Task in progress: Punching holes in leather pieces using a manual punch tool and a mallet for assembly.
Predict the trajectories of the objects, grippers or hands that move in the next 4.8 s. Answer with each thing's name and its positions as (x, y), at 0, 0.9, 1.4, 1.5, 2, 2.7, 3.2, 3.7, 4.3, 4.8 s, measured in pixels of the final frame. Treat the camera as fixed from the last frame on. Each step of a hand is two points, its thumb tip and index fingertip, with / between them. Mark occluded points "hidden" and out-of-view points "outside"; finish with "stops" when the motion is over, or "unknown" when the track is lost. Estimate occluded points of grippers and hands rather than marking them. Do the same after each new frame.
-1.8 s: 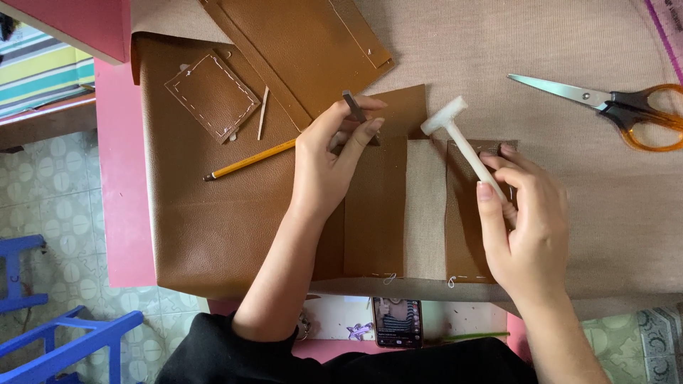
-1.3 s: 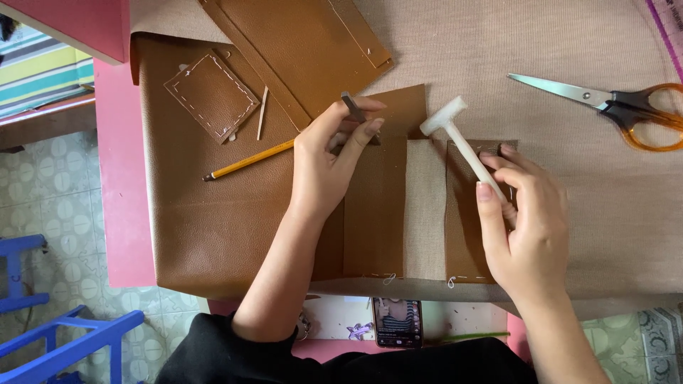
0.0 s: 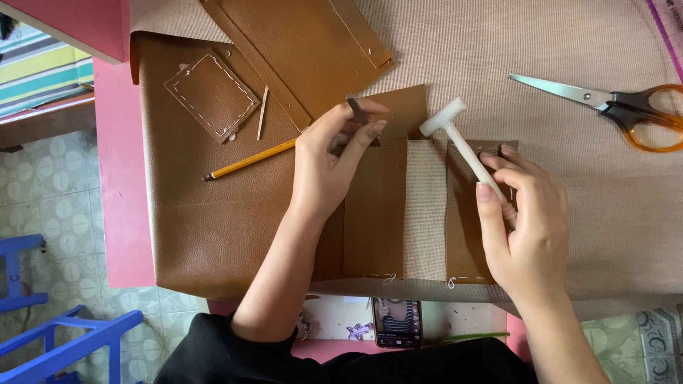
small wooden mallet: (471, 157) (471, 155) (471, 155) (471, 155) (470, 158) (469, 157) (469, 157) (468, 157) (522, 132) (459, 123)
left hand: (379, 127)/(382, 117) (375, 127)/(379, 119) (375, 130)/(381, 121) (377, 131)/(381, 127) (373, 127)/(375, 130) (367, 121)/(368, 125) (373, 126)/(375, 125) (378, 129)/(379, 129) (382, 133)/(385, 135) (381, 136)/(384, 134)
right hand: (484, 187)/(493, 181) (486, 185)/(494, 179) (486, 186)/(494, 176) (486, 186)/(494, 176) (482, 189)/(490, 179) (482, 189)/(490, 181) (483, 189)/(491, 181) (483, 189)/(491, 180) (538, 172)/(529, 170) (484, 174)/(467, 166)

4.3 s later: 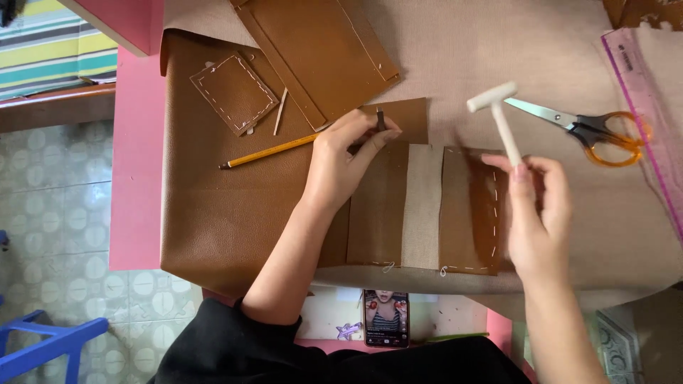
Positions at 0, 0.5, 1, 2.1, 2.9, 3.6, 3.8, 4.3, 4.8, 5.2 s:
small wooden mallet: (508, 139) (462, 123) (436, 144) (452, 146) (450, 151) (451, 154) (451, 155) (449, 159) (473, 133) (446, 141)
right hand: (521, 171)/(513, 171) (481, 164)/(466, 160) (471, 174)/(455, 170) (476, 175)/(484, 161) (465, 178)/(471, 174) (465, 184)/(472, 180) (464, 184)/(472, 183) (459, 190)/(467, 187) (476, 182)/(489, 172) (468, 180)/(479, 176)

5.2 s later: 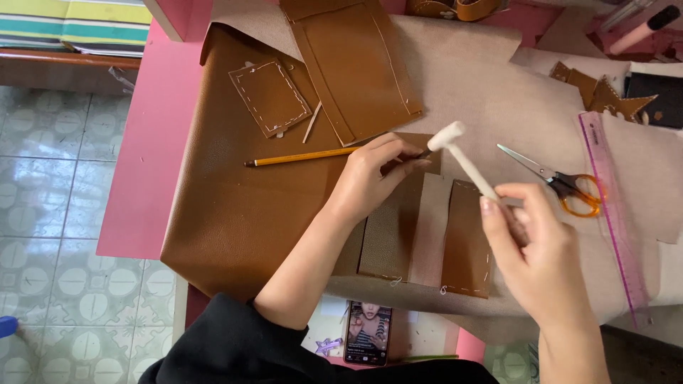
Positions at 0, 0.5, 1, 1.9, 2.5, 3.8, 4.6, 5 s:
small wooden mallet: (475, 176) (534, 170) (492, 174) (477, 188) (475, 189) (506, 175) outside (611, 166)
right hand: (491, 210)/(498, 209) (528, 212)/(540, 206) (510, 216)/(515, 204) (500, 220)/(498, 212) (501, 220)/(499, 210) (527, 219)/(528, 209) (653, 244)/(612, 254) (571, 228)/(582, 219)

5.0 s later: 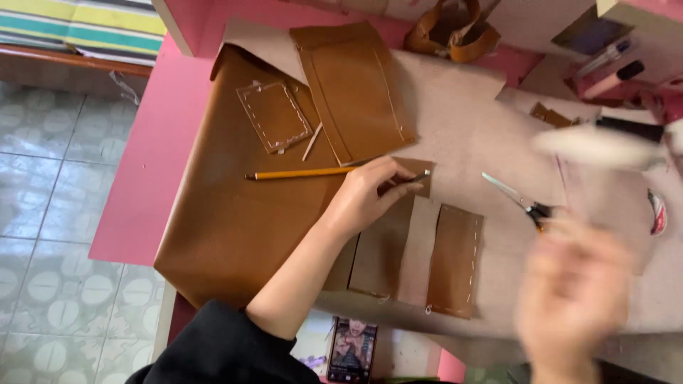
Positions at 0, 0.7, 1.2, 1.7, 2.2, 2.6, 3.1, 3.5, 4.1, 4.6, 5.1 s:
small wooden mallet: (587, 192) (471, 195) (559, 195) (481, 201) (512, 205) (470, 214) (461, 201) (489, 183) stops
right hand: (551, 246)/(561, 239) (506, 242)/(506, 229) (543, 243)/(539, 231) (485, 234)/(477, 230) (503, 227)/(491, 228) (480, 249)/(475, 243) (481, 239)/(473, 233) (496, 227)/(481, 225) (494, 227)/(481, 233) (487, 226)/(475, 229) (492, 227)/(476, 223)

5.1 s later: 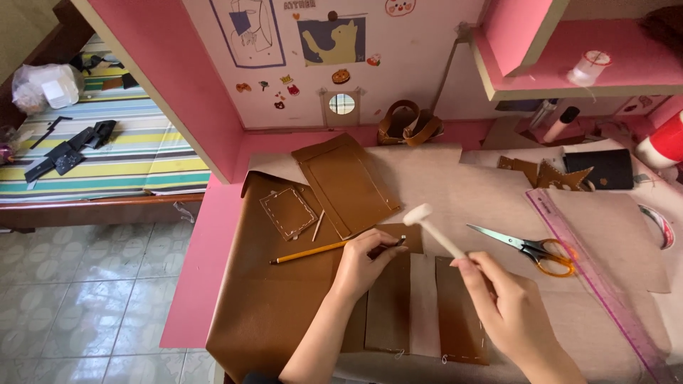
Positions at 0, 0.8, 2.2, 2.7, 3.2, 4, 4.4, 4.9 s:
small wooden mallet: (447, 243) (434, 255) (437, 259) (437, 268) (422, 282) (416, 283) (394, 282) (391, 281)
right hand: (458, 274)/(449, 274) (453, 280)/(449, 283) (451, 284)/(455, 294) (438, 306)/(420, 301) (424, 312)/(409, 323) (393, 301)/(395, 328) (388, 301)/(381, 329) (384, 302)/(380, 327)

